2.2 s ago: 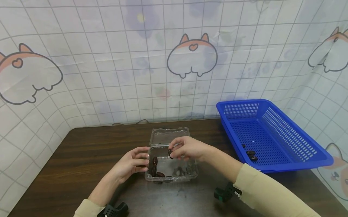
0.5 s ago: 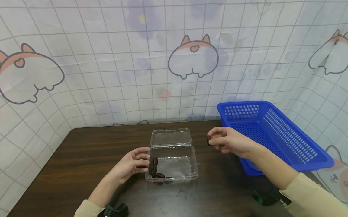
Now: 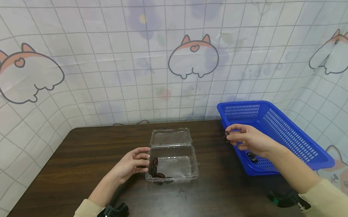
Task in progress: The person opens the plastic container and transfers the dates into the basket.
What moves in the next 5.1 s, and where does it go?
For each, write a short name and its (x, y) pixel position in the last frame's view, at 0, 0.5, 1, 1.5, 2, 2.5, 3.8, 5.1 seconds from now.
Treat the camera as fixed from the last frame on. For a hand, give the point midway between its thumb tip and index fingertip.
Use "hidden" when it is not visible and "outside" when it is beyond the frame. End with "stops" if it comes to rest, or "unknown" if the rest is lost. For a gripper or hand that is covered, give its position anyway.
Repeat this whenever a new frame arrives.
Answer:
dark red date: (227, 137) (240, 136) (250, 137) (252, 142) hidden hidden hidden hidden
right hand: (223, 134) (237, 134) (247, 136) (249, 139) (247, 136) (239, 134) (219, 133) (181, 143)

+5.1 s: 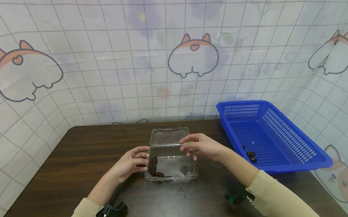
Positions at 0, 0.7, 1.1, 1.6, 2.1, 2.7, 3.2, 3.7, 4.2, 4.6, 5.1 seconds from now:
right hand: (181, 143) (169, 150) (163, 154) (159, 157) (158, 156) (157, 157) (156, 157) (156, 157) (155, 159) stops

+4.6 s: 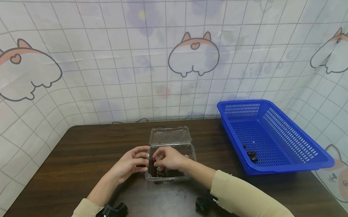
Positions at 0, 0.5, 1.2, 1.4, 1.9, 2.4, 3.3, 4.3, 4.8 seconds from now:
dark red date: (154, 162) (154, 161) (155, 159) (157, 158) (163, 155) (173, 151) (200, 136) (232, 134) (242, 136)
right hand: (154, 160) (155, 160) (156, 155) (157, 154) (164, 151) (173, 147) (199, 134) (229, 131) (239, 133)

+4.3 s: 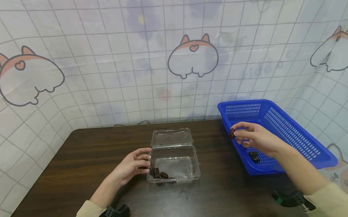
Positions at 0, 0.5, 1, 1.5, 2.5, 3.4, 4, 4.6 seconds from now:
dark red date: (233, 134) (242, 136) (248, 140) (250, 143) hidden hidden hidden hidden
right hand: (229, 131) (239, 133) (245, 137) (246, 139) (242, 136) (224, 134) (205, 137) (190, 143)

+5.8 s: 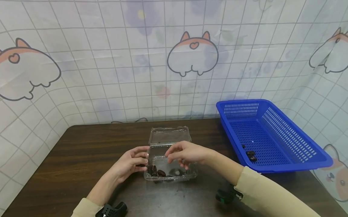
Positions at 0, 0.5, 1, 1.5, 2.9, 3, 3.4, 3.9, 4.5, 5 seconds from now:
dark red date: (162, 173) (162, 173) (162, 173) (162, 173) (163, 170) (163, 170) (165, 163) (172, 153) (187, 142) (200, 136)
right hand: (167, 155) (162, 161) (162, 164) (161, 169) (162, 168) (161, 167) (164, 160) (170, 149) (184, 138) (196, 133)

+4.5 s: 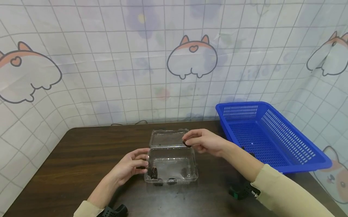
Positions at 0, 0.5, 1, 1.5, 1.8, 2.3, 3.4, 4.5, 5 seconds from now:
dark red date: (187, 143) (199, 137) (212, 135) (228, 135) (237, 135) (245, 138) hidden hidden hidden
right hand: (183, 140) (196, 134) (208, 132) (223, 131) (232, 132) (239, 134) (239, 135) (221, 131) (211, 132)

